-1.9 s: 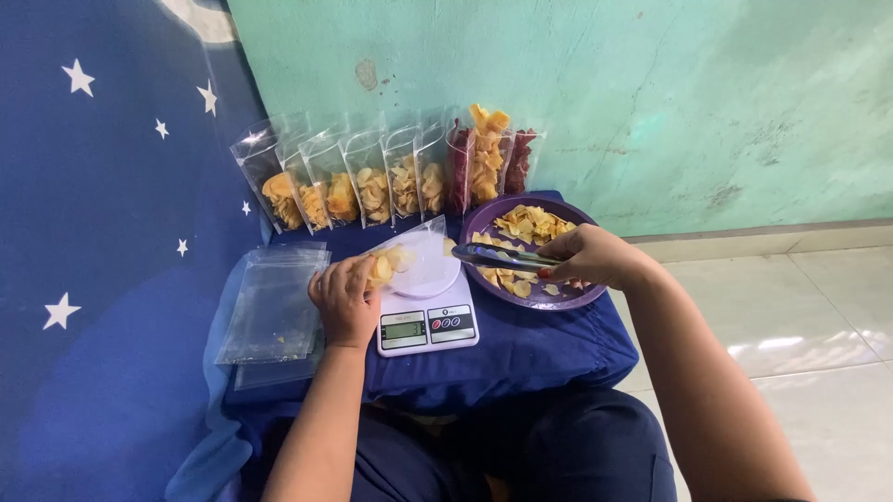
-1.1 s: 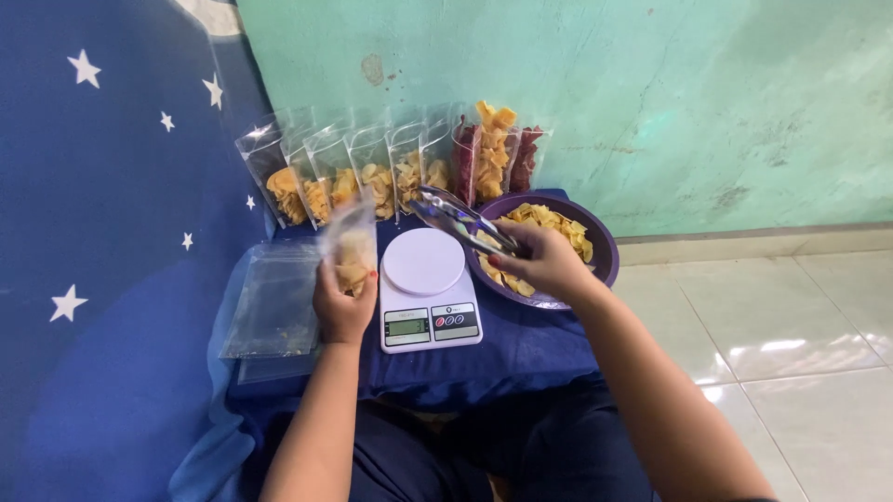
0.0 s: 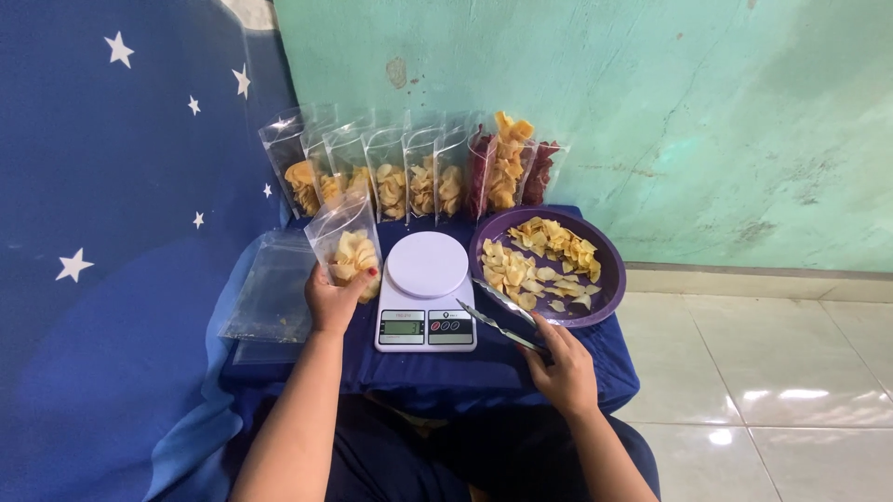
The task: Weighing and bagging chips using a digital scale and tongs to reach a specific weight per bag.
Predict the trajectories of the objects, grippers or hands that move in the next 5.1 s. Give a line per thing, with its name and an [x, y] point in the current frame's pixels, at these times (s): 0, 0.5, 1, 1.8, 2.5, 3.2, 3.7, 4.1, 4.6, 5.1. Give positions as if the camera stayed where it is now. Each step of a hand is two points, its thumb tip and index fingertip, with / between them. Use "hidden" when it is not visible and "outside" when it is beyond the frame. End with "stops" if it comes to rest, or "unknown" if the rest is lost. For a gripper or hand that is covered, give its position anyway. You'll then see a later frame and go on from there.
metal tongs: [509, 321] [515, 314] [516, 315] [514, 314] [517, 315] [520, 321] [528, 320] [582, 275] [567, 281] [565, 280]
clear pouch of pale chips: [347, 247] [347, 243] [338, 242] [420, 218] [422, 223] [422, 223] [421, 224] [408, 236] [398, 249] [400, 245]
left hand: [380, 271]/[346, 258] [382, 273]/[348, 254] [368, 266]/[348, 262] [427, 266]/[407, 236] [352, 269]/[354, 257] [354, 266]/[356, 261] [426, 279]/[388, 230] [404, 266]/[385, 237] [376, 270]/[364, 248] [377, 269]/[367, 245]
right hand: [525, 348]/[533, 313] [523, 343]/[538, 311] [525, 343]/[540, 310] [528, 345]/[542, 311] [522, 344]/[539, 313] [518, 345]/[539, 313] [532, 340]/[550, 318] [591, 309]/[601, 273] [592, 294]/[583, 266] [593, 292]/[580, 275]

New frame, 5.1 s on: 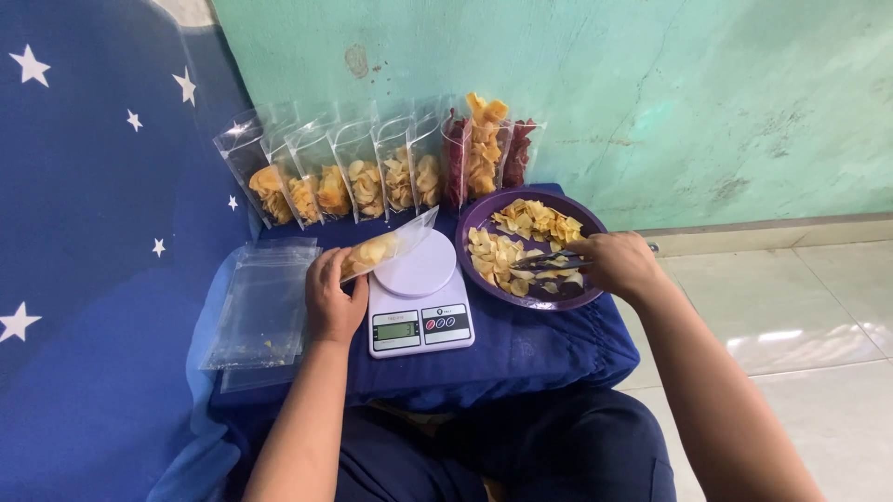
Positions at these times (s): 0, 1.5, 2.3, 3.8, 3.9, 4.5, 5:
metal tongs: [555, 261] [401, 238] [542, 248] [544, 254] [537, 240] [493, 223] [426, 234]
clear pouch of pale chips: [385, 247] [373, 256] [334, 238] [374, 244] [375, 246] stops
left hand: [363, 274]/[350, 250] [366, 279]/[346, 251] [367, 269]/[334, 260] [371, 275]/[348, 248] stops
right hand: [585, 270]/[570, 254] [413, 235]/[403, 231] [564, 275]/[554, 233] [558, 273]/[548, 246] [563, 255]/[550, 235] [532, 225]/[502, 209] [463, 231]/[430, 218]

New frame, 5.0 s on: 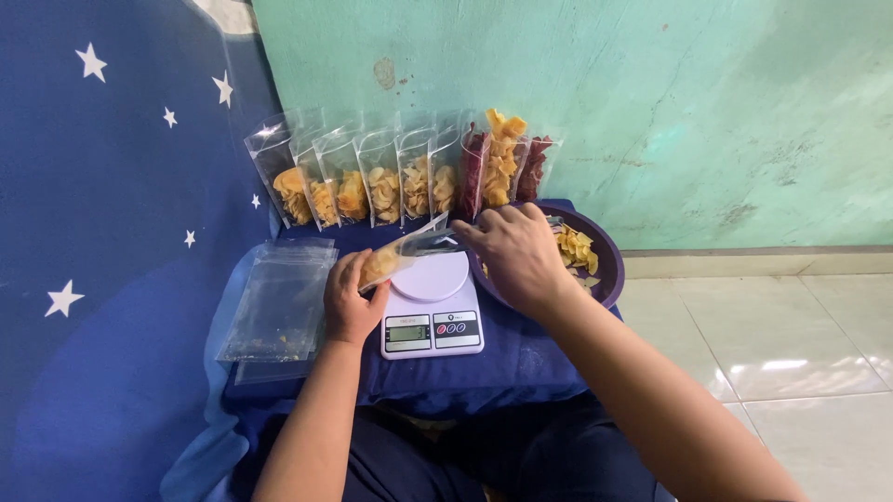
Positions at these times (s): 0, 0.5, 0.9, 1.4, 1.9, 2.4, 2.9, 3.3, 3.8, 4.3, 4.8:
metal tongs: [449, 240] [512, 241] [551, 298] [555, 301] [554, 303] [556, 304] [591, 271] [575, 285] [581, 288] [578, 293] [573, 288]
clear pouch of pale chips: [398, 255] [344, 235] [414, 226] [421, 222] [421, 222] [421, 222] [421, 222] [421, 222] [421, 222] [419, 225] [411, 225]
left hand: [386, 281]/[370, 251] [376, 271]/[350, 255] [427, 269]/[404, 239] [370, 267]/[356, 247] [371, 265]/[365, 252] [375, 266]/[368, 252] [382, 267]/[372, 255] [379, 265]/[372, 256] [378, 265]/[373, 257] [421, 279]/[376, 239] [419, 269]/[394, 244]
right hand: [485, 239]/[455, 225] [543, 267]/[529, 220] [571, 330]/[573, 293] [568, 329]/[577, 296] [567, 329]/[579, 299] [567, 330]/[581, 301] [611, 299]/[608, 269] [609, 304]/[600, 285] [612, 312]/[601, 286] [611, 317]/[597, 289] [596, 315]/[591, 288]

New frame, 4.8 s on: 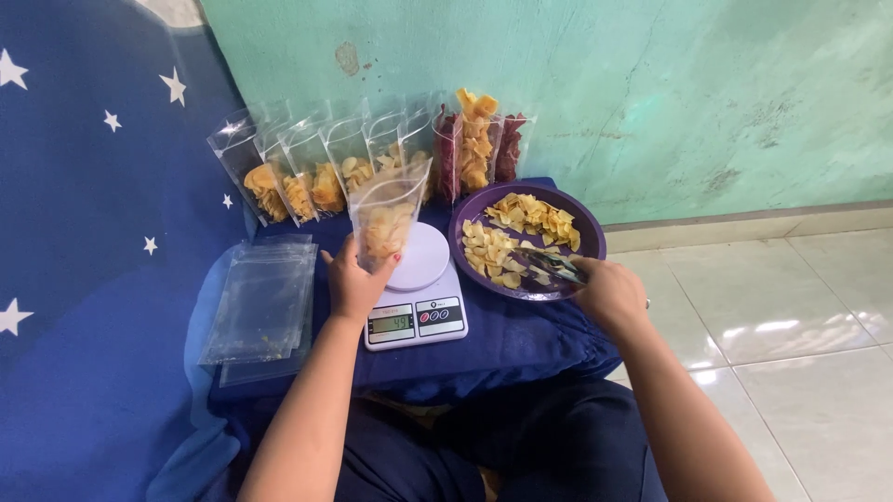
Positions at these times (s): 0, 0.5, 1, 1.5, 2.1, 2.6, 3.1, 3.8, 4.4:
metal tongs: [555, 266] [559, 252] [535, 260] [530, 263] [491, 232] [512, 213] [549, 271] [548, 277] [546, 278]
clear pouch of pale chips: [388, 215] [409, 245] [410, 249] [408, 251] [426, 244] [386, 212] [395, 215] stops
left hand: [399, 259]/[371, 236] [379, 262]/[372, 235] [376, 263]/[374, 236] [371, 266]/[370, 239] [401, 271]/[398, 240] [400, 257]/[374, 237] [370, 255]/[362, 236] [324, 262]/[348, 250] [326, 262]/[354, 253]
right hand: [579, 292]/[574, 265] [586, 280]/[583, 245] [579, 278]/[555, 249] [580, 281]/[550, 252] [532, 240]/[508, 222] [562, 237]/[543, 194] [562, 299]/[571, 269] [555, 305]/[567, 272] [553, 305]/[566, 272]

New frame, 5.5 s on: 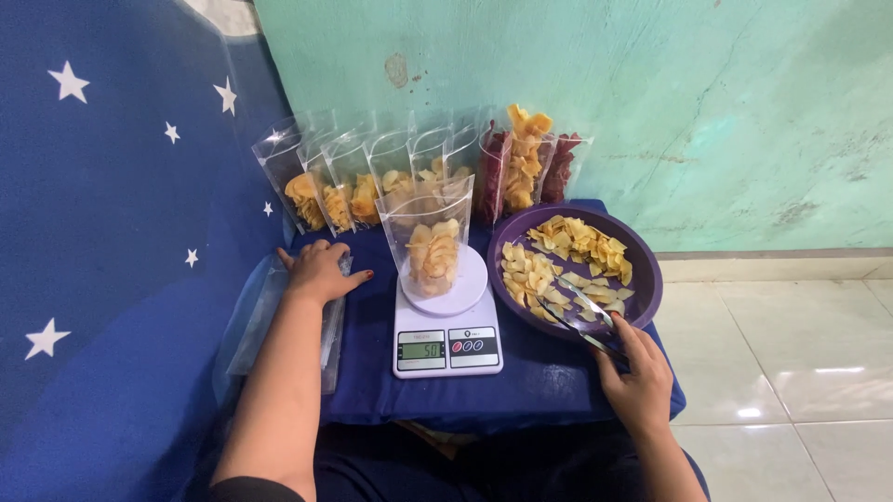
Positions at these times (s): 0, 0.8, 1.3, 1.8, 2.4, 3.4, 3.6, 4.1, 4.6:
clear pouch of pale chips: [430, 240] [429, 236] [344, 190] [283, 188] [288, 197] [290, 197] [295, 203] stops
clear pouch of small orange chips: [328, 192] [328, 192] [328, 192] [328, 192] [328, 192] [328, 192] [328, 192] [331, 191] [325, 244]
left hand: [369, 275]/[345, 253] [410, 277]/[402, 250] [334, 234]/[335, 238] [275, 234]/[276, 233] [282, 238]/[280, 240] [292, 193]/[289, 197] [324, 197]/[314, 191] [318, 197]/[318, 199] [312, 260]/[313, 265]

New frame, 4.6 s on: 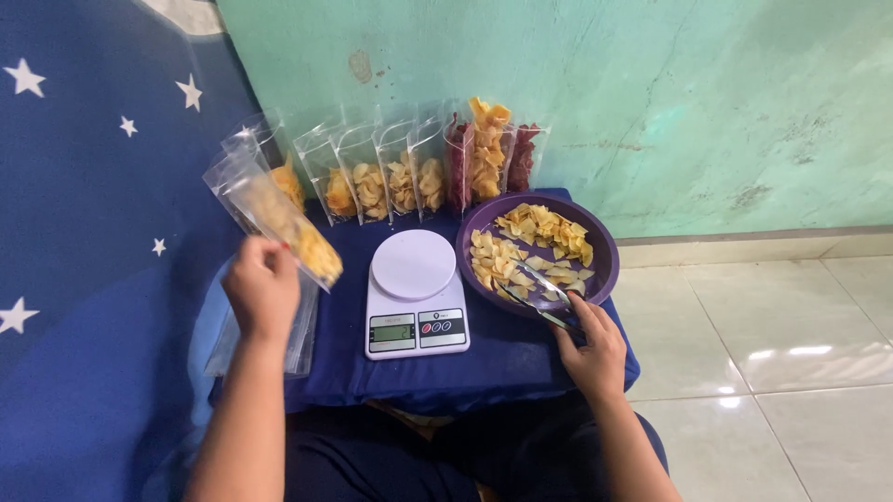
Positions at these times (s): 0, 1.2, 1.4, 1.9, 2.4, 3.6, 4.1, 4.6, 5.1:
clear pouch of small orange chips: [293, 234] [339, 272] stops
clear pouch of large orange chips: [275, 167] [275, 167] [275, 167] [267, 153] [280, 170] [208, 53] [252, 180] [301, 253] [307, 262]
left hand: [282, 250]/[282, 254] [282, 273]/[270, 256] [245, 180]/[243, 167] [248, 142]/[240, 139] [254, 143]/[257, 149] [131, 8]/[130, 6] [187, 154]/[184, 152] [288, 242]/[261, 207] [348, 328]/[322, 314]

